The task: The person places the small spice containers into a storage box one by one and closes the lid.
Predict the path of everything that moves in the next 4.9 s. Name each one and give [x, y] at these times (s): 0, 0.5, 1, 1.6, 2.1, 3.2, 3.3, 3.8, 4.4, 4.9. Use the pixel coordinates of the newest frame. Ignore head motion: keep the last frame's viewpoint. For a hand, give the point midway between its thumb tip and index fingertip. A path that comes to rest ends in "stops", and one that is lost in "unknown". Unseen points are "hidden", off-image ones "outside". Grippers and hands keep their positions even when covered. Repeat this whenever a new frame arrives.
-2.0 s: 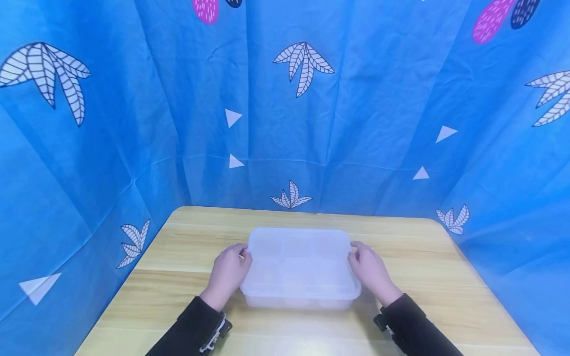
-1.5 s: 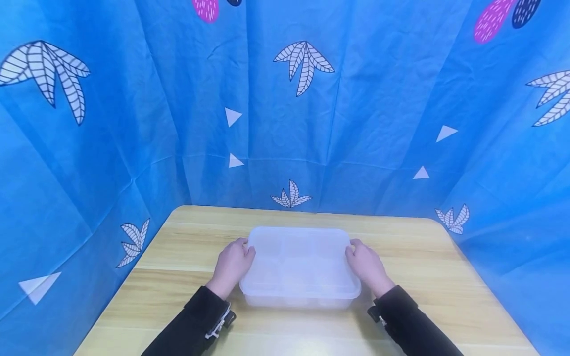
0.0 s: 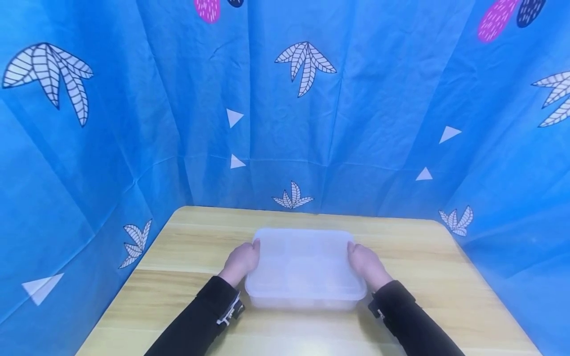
translucent plastic storage box with lid: [305, 267] [305, 268] [305, 269] [305, 269] [305, 268] [305, 269] [306, 269] [309, 269] [314, 273] [320, 274]
left hand: [250, 249] [250, 251] [250, 251] [250, 249] [249, 246] [247, 281] [246, 283] [248, 281] [249, 262] [261, 246]
right hand: [347, 246] [347, 245] [347, 246] [346, 245] [347, 246] [339, 233] [336, 233] [342, 236] [360, 257] [369, 280]

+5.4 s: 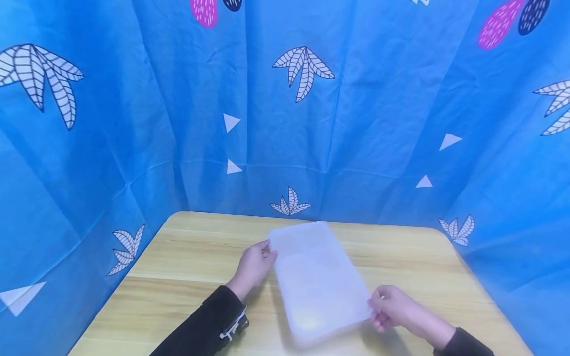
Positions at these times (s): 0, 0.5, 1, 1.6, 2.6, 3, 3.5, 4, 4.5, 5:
right hand: [364, 307] [357, 316] [354, 316] [354, 315] [349, 289] [345, 269] [343, 257] [343, 253] [344, 249] [342, 248]

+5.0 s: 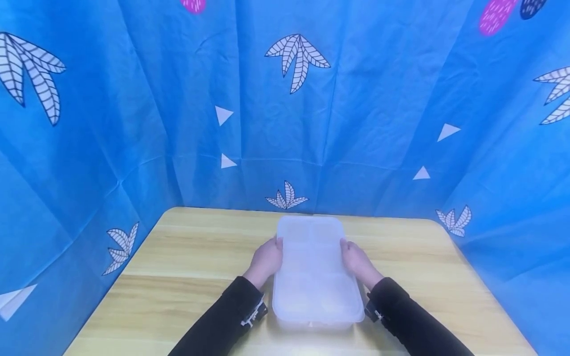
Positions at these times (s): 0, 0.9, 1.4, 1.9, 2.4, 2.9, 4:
left hand: [274, 239] [273, 239] [273, 240] [273, 241] [270, 252] [271, 282] [267, 304]
right hand: [339, 242] [338, 242] [339, 242] [340, 242] [336, 247] [335, 226] [331, 220]

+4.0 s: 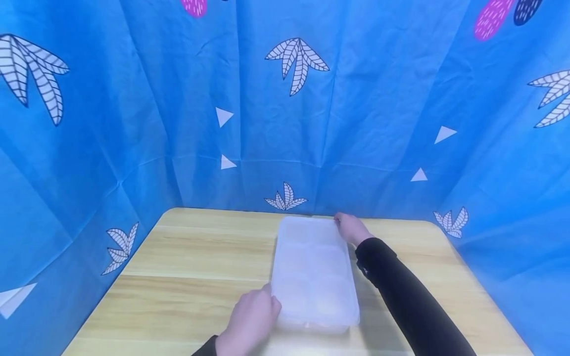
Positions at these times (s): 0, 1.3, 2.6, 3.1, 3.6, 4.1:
translucent plastic storage box with lid: [314, 274] [314, 269] [322, 261] stops
left hand: [266, 304] [250, 262] [267, 227] stops
right hand: [329, 221] [364, 247] [374, 282] stops

